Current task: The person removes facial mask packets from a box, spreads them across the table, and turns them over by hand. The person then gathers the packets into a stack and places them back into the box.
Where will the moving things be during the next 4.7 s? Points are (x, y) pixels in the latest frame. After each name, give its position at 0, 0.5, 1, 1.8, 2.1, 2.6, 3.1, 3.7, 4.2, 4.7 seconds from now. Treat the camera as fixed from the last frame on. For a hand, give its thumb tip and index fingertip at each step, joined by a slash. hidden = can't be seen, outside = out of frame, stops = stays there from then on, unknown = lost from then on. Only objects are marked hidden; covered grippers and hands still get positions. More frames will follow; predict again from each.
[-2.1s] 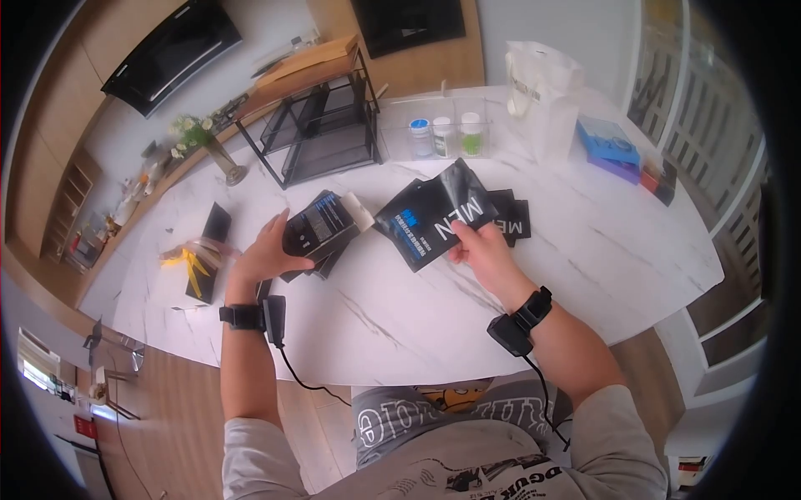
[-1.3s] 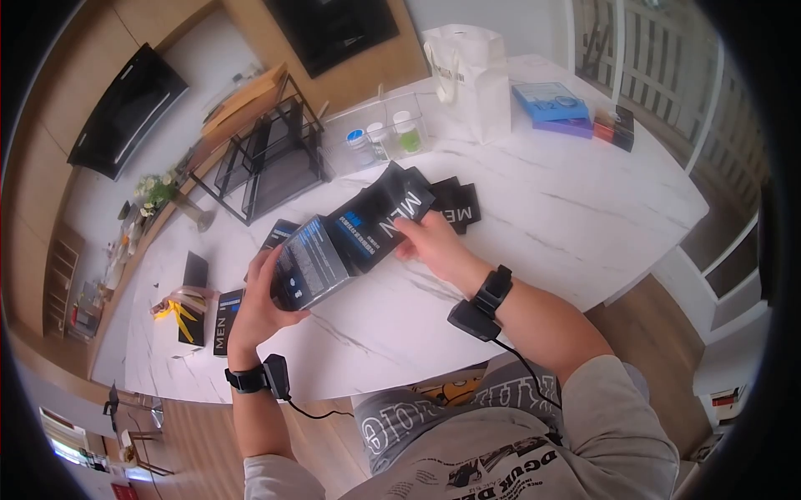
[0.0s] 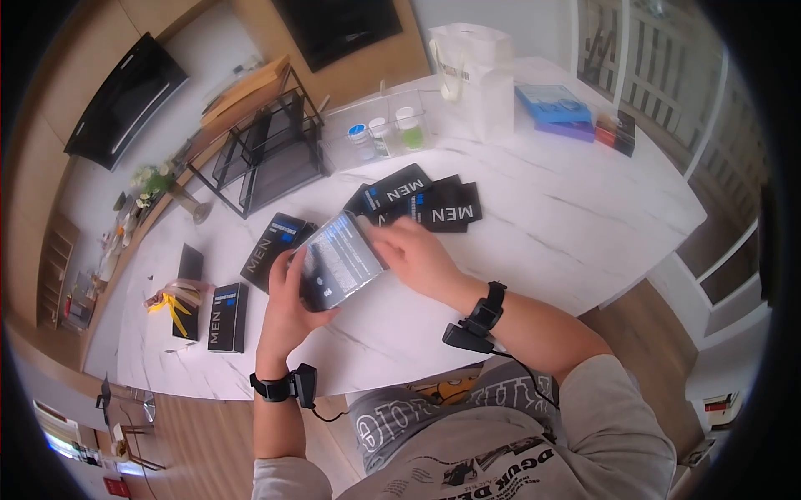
black MEN facial mask box: (339, 261) (338, 262) (339, 261) (263, 234) (266, 243) (264, 246) (264, 246) (264, 246) (264, 246) hidden
black MEN facial mask box: (228, 317) (228, 317) (228, 317) (228, 317) (223, 314) (215, 307) (322, 291) (326, 292) (322, 281) (249, 242)
left hand: (333, 313)/(302, 247) (335, 314)/(300, 249) (339, 311)/(301, 251) (268, 269)/(243, 235) (250, 258)/(238, 247) (225, 312)/(190, 284) (329, 330)/(322, 263) (334, 332)/(329, 265) (326, 329)/(313, 256) (257, 266)/(247, 217)
right hand: (379, 249)/(376, 233) (372, 252)/(364, 216) (375, 246)/(365, 210) (365, 274)/(357, 234) (368, 272)/(358, 251) (368, 272)/(361, 255) (364, 281)/(352, 245) (365, 289)/(354, 247) (367, 279)/(351, 250) (366, 279)/(355, 267)

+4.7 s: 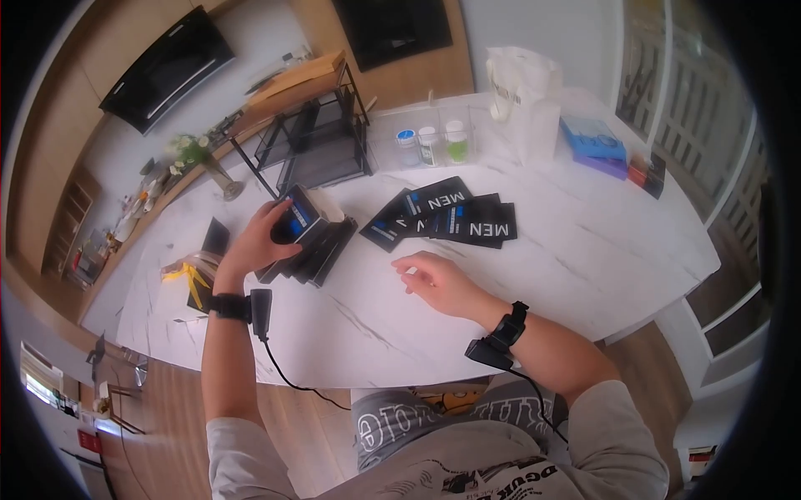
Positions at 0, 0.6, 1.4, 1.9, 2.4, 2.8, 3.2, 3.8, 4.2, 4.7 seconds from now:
bunch of black MEN mask packets: (454, 216) (454, 216) (438, 246) (433, 267) (397, 215) (385, 209) (392, 211) (398, 216) (405, 217) (419, 220)
left hand: (295, 251)/(291, 200) (391, 262)/(389, 244) (382, 246)/(389, 247) (377, 253)/(388, 248) (377, 248)/(379, 236) (369, 243)/(372, 232) (372, 245)/(373, 235) (374, 246)/(378, 236) (370, 245)/(375, 232) (387, 253)/(391, 241)
right hand: (405, 279)/(395, 266) (458, 217)/(456, 212) (452, 257)/(434, 251) (434, 281)/(410, 276) (444, 220)/(428, 193) (427, 223)/(431, 213) (432, 223)/(433, 219) (464, 180)/(444, 170) (445, 231)/(424, 226) (427, 238)/(423, 217)

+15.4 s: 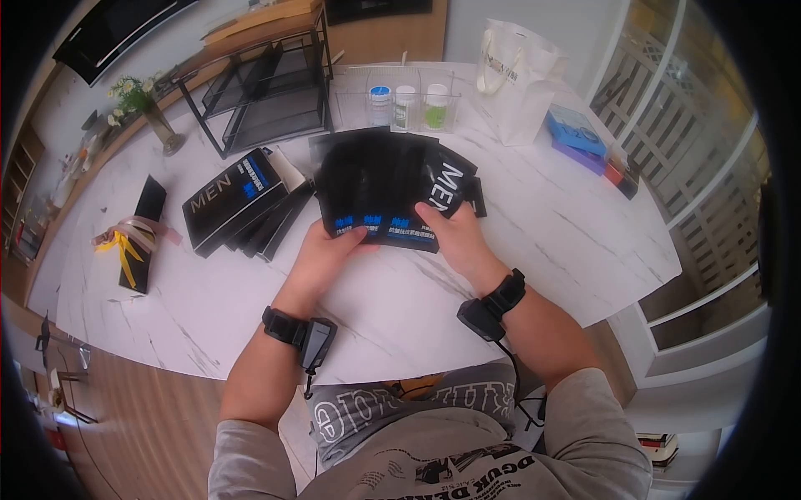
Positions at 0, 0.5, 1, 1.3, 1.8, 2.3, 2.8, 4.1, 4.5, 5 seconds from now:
bunch of black MEN mask packets: (389, 189) (389, 189) (392, 190) (388, 190) (382, 185) (384, 239) (390, 193) (370, 206) (398, 189) (391, 206)
left hand: (362, 229)/(367, 217) (362, 229)/(367, 218) (366, 234)/(370, 220) (369, 235)/(373, 220) (360, 224)/(364, 213) (355, 229)/(368, 223) (353, 219)/(340, 185) (359, 228)/(365, 220) (413, 287)/(397, 204) (354, 219)/(368, 215)
right hand: (420, 205)/(416, 196) (419, 206)/(416, 194) (418, 207)/(415, 200) (413, 209)/(411, 200) (416, 205)/(412, 196) (411, 244)/(398, 221) (416, 209)/(428, 168) (402, 224)/(408, 190) (396, 235)/(387, 208) (414, 219)/(398, 206)

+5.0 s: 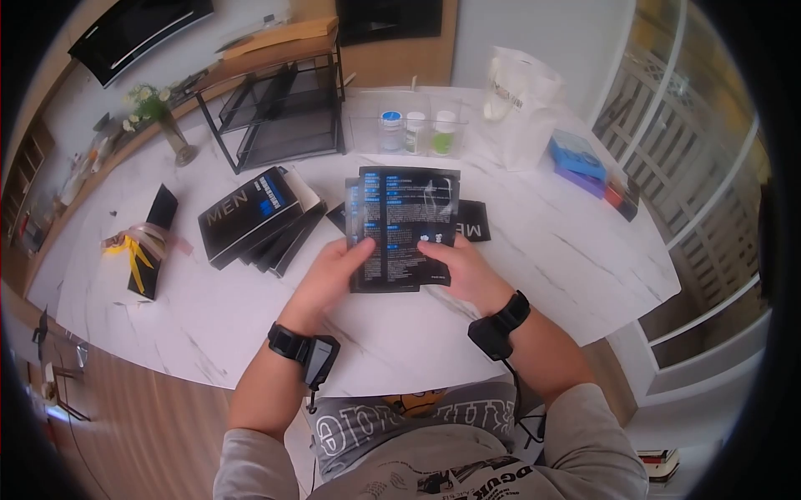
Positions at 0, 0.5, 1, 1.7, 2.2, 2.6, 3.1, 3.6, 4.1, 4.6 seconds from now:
left hand: (367, 240)/(379, 236) (377, 250)/(389, 243) (381, 254)/(389, 247) (379, 251)/(390, 245) stops

